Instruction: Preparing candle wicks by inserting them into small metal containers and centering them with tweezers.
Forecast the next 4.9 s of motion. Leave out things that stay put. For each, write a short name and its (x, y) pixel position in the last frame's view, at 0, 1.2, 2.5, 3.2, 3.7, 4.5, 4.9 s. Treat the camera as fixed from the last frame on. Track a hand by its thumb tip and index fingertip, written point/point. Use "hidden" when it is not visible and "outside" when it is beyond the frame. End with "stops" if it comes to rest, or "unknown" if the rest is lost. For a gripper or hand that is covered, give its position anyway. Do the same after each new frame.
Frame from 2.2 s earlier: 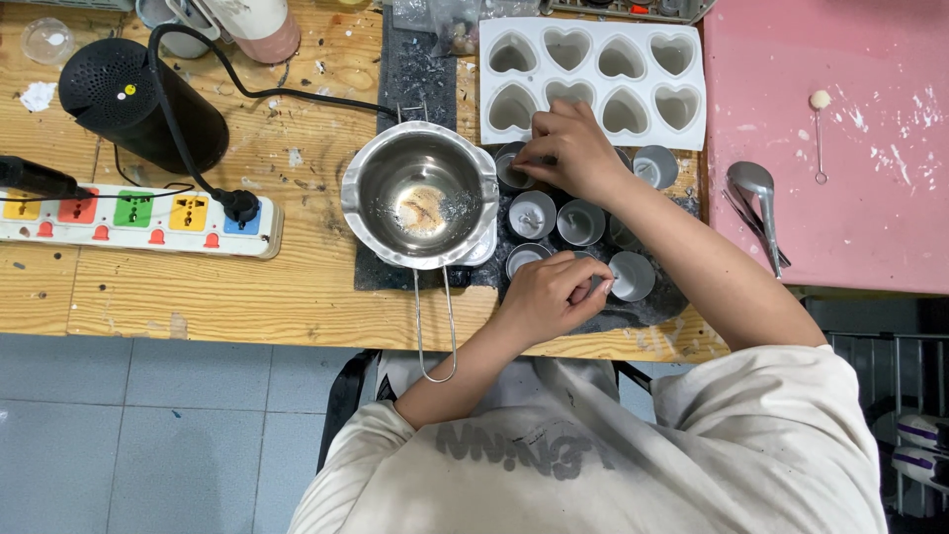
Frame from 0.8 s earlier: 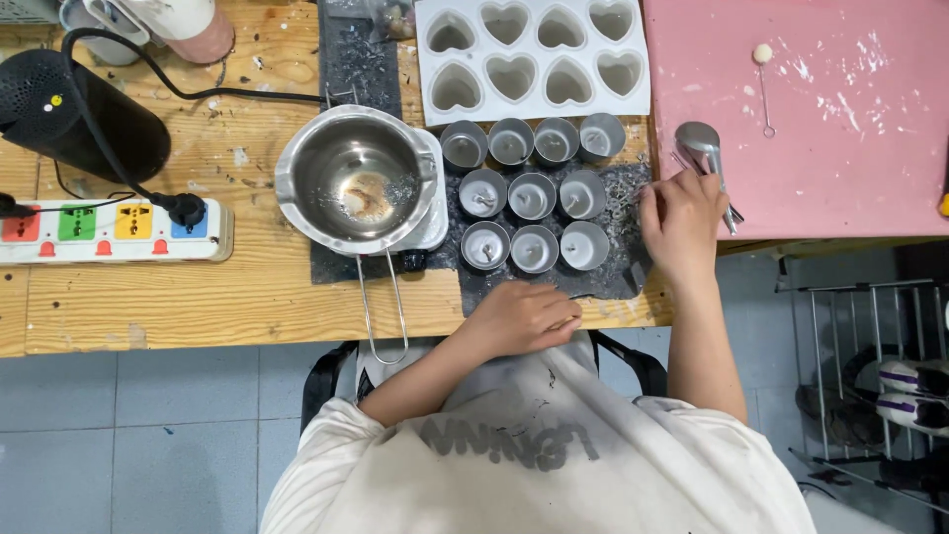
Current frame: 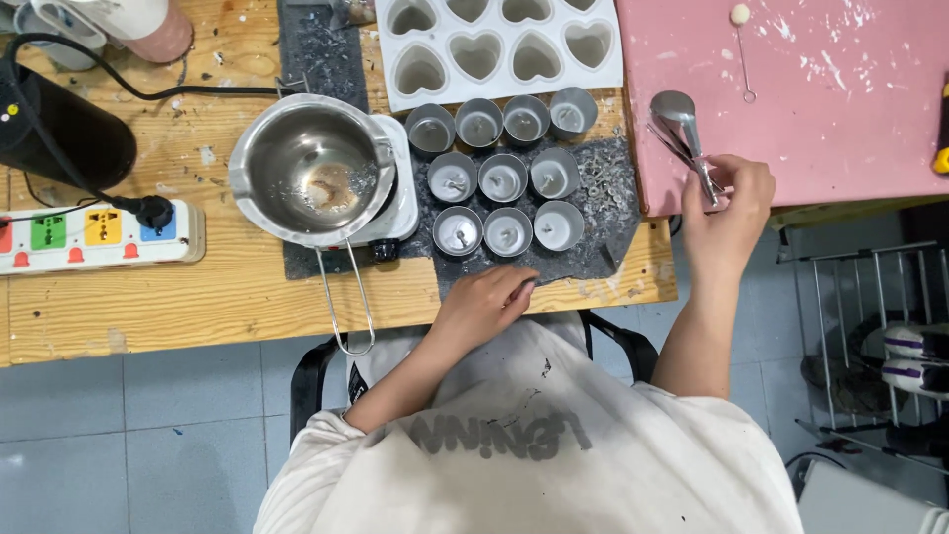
metal tweezers: (685, 159) (665, 203) (655, 124) (689, 117) (675, 160) (638, 182) (589, 193)
left hand: (532, 289)/(532, 276) (589, 231)/(588, 177) (627, 248)/(617, 199) (631, 262)/(610, 204) (631, 264)/(612, 204) (521, 193)/(536, 159) (522, 193)/(534, 156)
right hand: (689, 180)/(703, 170) (650, 198)/(669, 188) (650, 108)/(673, 120) (696, 105)/(710, 102) (665, 149)/(678, 139) (615, 182)/(629, 170) (571, 204)/(588, 191)

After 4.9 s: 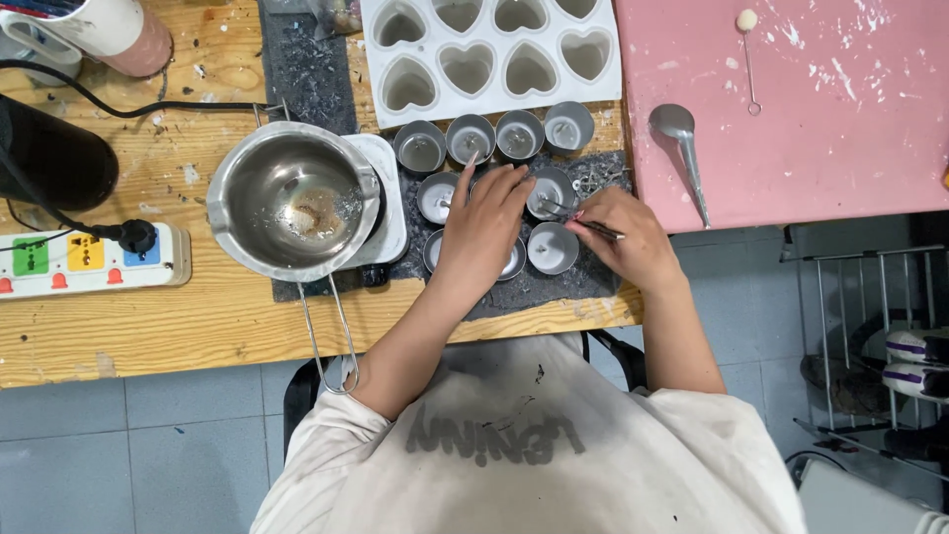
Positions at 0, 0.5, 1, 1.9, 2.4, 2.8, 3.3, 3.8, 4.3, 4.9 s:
metal tweezers: (584, 221) (587, 213) (594, 210) (600, 203) stops
left hand: (515, 217)/(528, 179) (519, 219)/(529, 184) (531, 225)/(538, 195) (529, 225)/(535, 191) (531, 202)/(546, 179) (534, 193)/(534, 189) (535, 194)/(535, 195) (536, 189)/(534, 187) (538, 237)/(532, 228) (504, 284)/(498, 276)
right hand: (567, 229)/(583, 219) (569, 220)/(592, 208) (585, 210)/(613, 200) (596, 198)/(618, 189) stops

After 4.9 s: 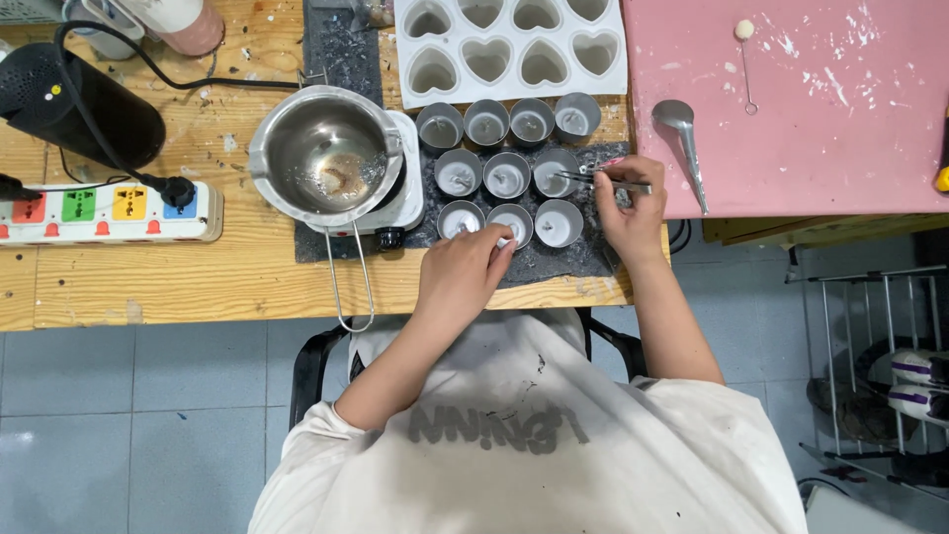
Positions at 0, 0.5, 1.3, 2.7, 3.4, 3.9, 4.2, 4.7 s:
metal tweezers: (602, 181) (536, 170) (552, 169) (642, 169) (602, 238) stops
left hand: (513, 247)/(507, 241) (521, 260)/(498, 212) (509, 218)/(494, 152) (516, 225)/(527, 182) (537, 252)/(557, 207) (542, 251)/(564, 202) (548, 253)/(570, 205) (549, 253)/(570, 207)
right hand: (598, 177)/(616, 168) (527, 170)/(538, 149) (547, 168)/(561, 151) (611, 165)/(634, 152) (592, 235)/(613, 228) stops

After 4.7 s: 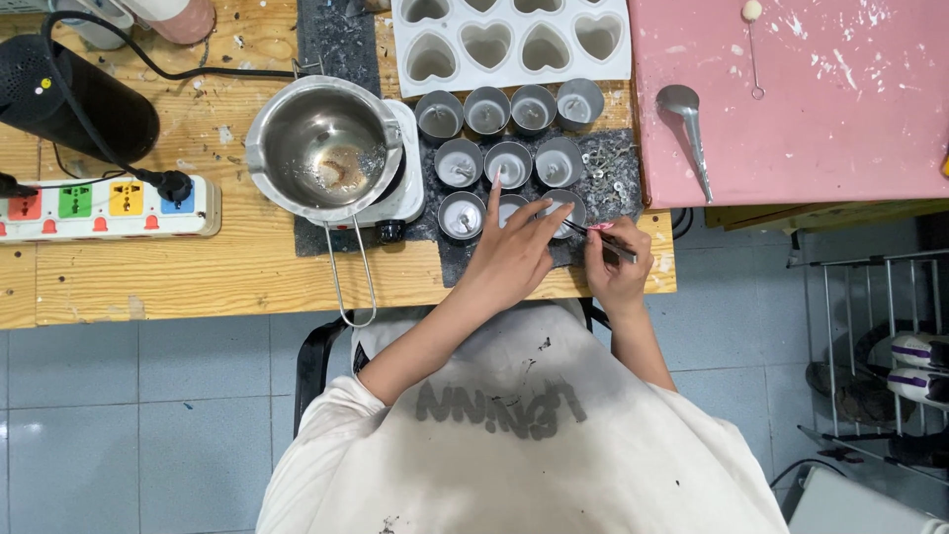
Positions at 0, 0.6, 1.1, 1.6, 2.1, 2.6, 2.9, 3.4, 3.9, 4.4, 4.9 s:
metal tweezers: (599, 239) (606, 249) (537, 183) (491, 154) (482, 150) (483, 148) (483, 146) (496, 139) (483, 145) (526, 165) (492, 194)
left hand: (545, 249)/(566, 202) (494, 267)/(505, 229) (479, 262)/(465, 213) (491, 238)/(461, 189) (491, 224)/(462, 180) (488, 222)/(463, 172) (492, 232)/(461, 175) (487, 235)/(460, 177) (454, 277)/(443, 222) (453, 267)/(442, 222) (455, 267)/(445, 218)
right hand: (588, 233)/(611, 228) (604, 248)/(634, 245) (531, 185)/(545, 165) (478, 165)/(481, 145) (470, 156)/(475, 127) (475, 152)/(479, 122) (471, 153)/(473, 126) (487, 143)/(494, 113) (474, 149)/(479, 125) (505, 179)/(507, 153) (491, 204)/(487, 188)

